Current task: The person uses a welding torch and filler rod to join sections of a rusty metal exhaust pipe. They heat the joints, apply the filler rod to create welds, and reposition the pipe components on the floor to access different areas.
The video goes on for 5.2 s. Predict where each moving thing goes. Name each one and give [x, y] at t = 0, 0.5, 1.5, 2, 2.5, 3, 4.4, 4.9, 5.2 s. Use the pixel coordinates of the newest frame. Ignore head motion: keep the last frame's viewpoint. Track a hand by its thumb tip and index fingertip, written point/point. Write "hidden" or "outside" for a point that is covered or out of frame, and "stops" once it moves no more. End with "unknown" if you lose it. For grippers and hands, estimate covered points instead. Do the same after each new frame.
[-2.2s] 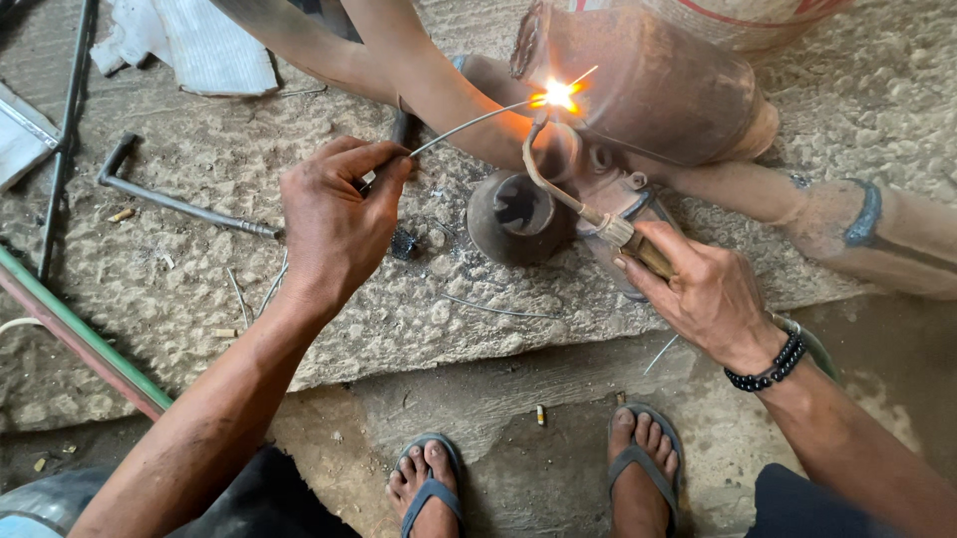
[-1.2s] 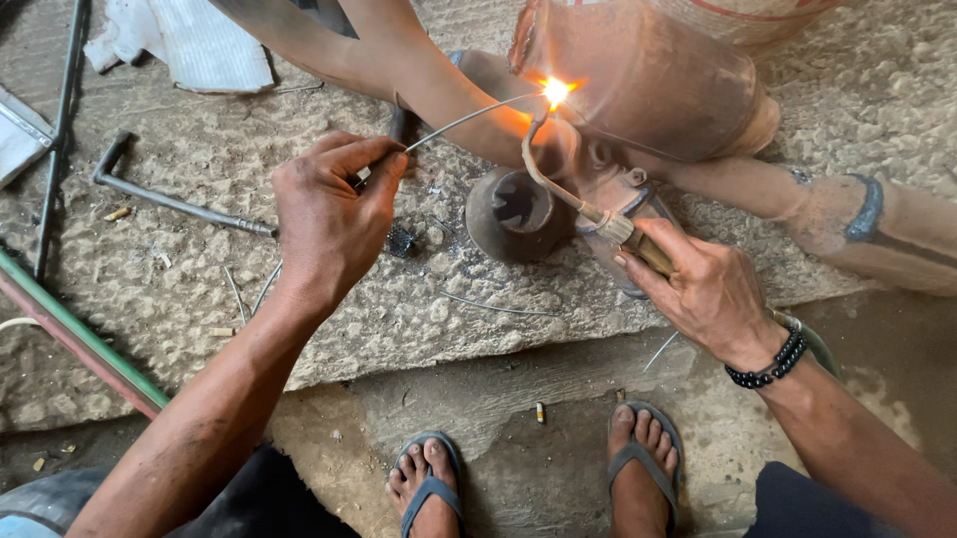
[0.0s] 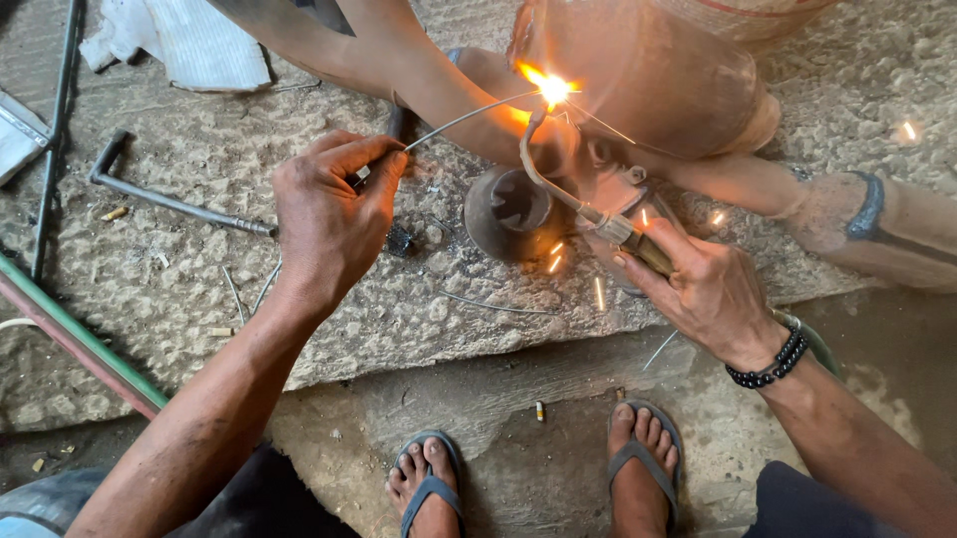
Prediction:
gas welding torch: [615, 229] [616, 230] [614, 228] [616, 226] [619, 240] [747, 329] [731, 276] stops
thin filler rod wire: [452, 121] [452, 122] [442, 119] [442, 119] [435, 117] [561, 201] [663, 206] stops
left hand: [397, 152]/[406, 144] [396, 152]/[406, 148] [384, 150]/[396, 149] [388, 152]/[393, 149] [376, 157]/[385, 152] [485, 228]/[484, 205] [633, 220]/[637, 211] stops
right hand: [630, 260]/[634, 240] [628, 261]/[633, 238] [629, 262]/[634, 243] [628, 259]/[635, 240] [638, 278]/[641, 255] [777, 372]/[774, 319] [755, 307]/[767, 270] stops

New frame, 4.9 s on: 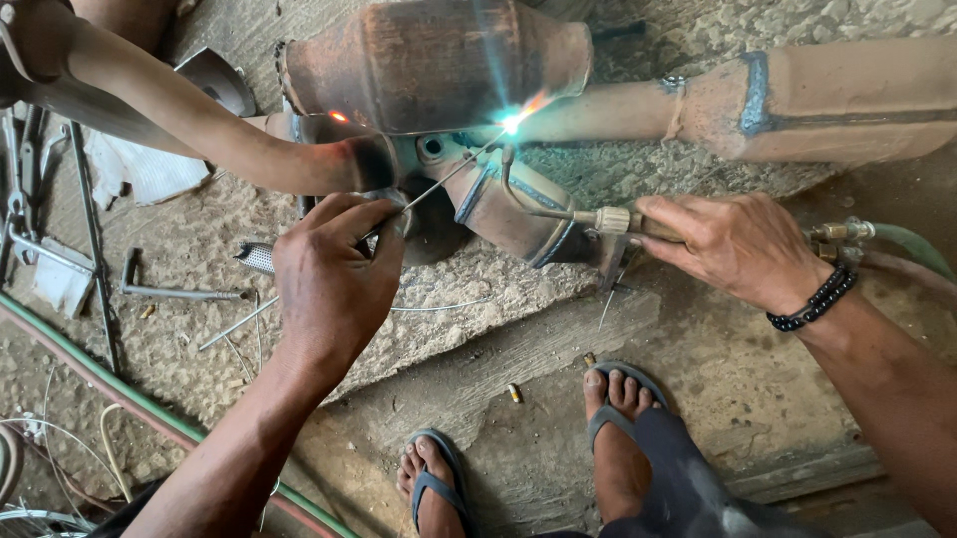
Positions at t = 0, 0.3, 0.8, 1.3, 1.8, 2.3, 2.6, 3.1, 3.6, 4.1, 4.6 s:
right hand: [649, 243]/[645, 201] [648, 246]/[644, 202] [647, 244]/[643, 199] [645, 244]/[640, 201] [644, 245]/[639, 204] [638, 245]/[635, 204] [633, 246]/[635, 205] stops

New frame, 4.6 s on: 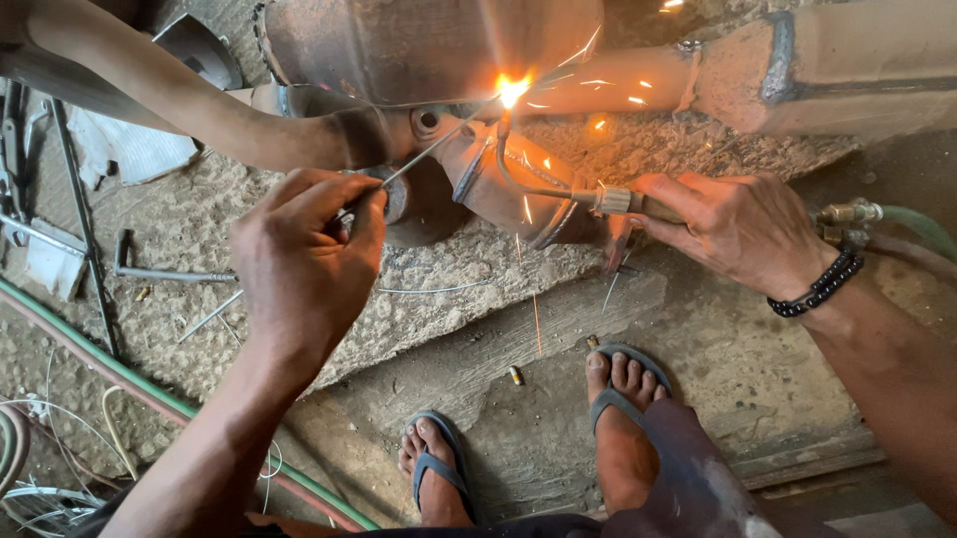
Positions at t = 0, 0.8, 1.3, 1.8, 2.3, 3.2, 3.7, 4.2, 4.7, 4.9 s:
gas welding torch: [613, 200] [611, 198] [612, 197] [659, 200] [948, 137] outside outside outside outside outside
thin filler rod wire: [402, 170] [361, 299] [361, 294] [347, 320] stops
rusty catalytic converter shell: [431, 43] [431, 43] [431, 43] [431, 43] [446, 19] [430, 15] [429, 16] [430, 39] [442, 44] [438, 36]
left hand: [371, 190]/[380, 181] [330, 300]/[343, 304] [326, 303]/[340, 304] [311, 258]/[309, 262] [412, 12]/outside outside outside [457, 92]/outside [467, 117]/outside [434, 96]/outside
right hand: [637, 226]/[643, 190] [635, 222]/[647, 192] [636, 227]/[641, 190] [707, 238]/[689, 183] [901, 203]/[909, 161] [928, 187]/[937, 170] [926, 194]/[931, 176] [929, 194]/[923, 167] [904, 205]/[888, 175] [889, 221]/[859, 185]

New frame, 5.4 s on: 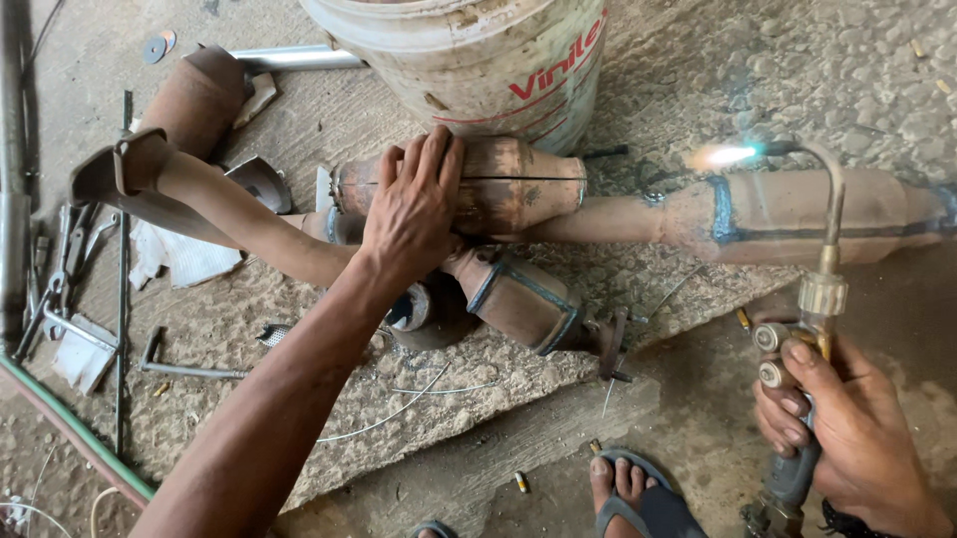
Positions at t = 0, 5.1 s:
gas welding torch: [822, 293] [396, 299]
rusty catalytic converter shell: [459, 185] [134, 381]
left hand: [437, 207]/[456, 138] outside
right hand: [786, 347]/[789, 371] [429, 399]/[437, 378]

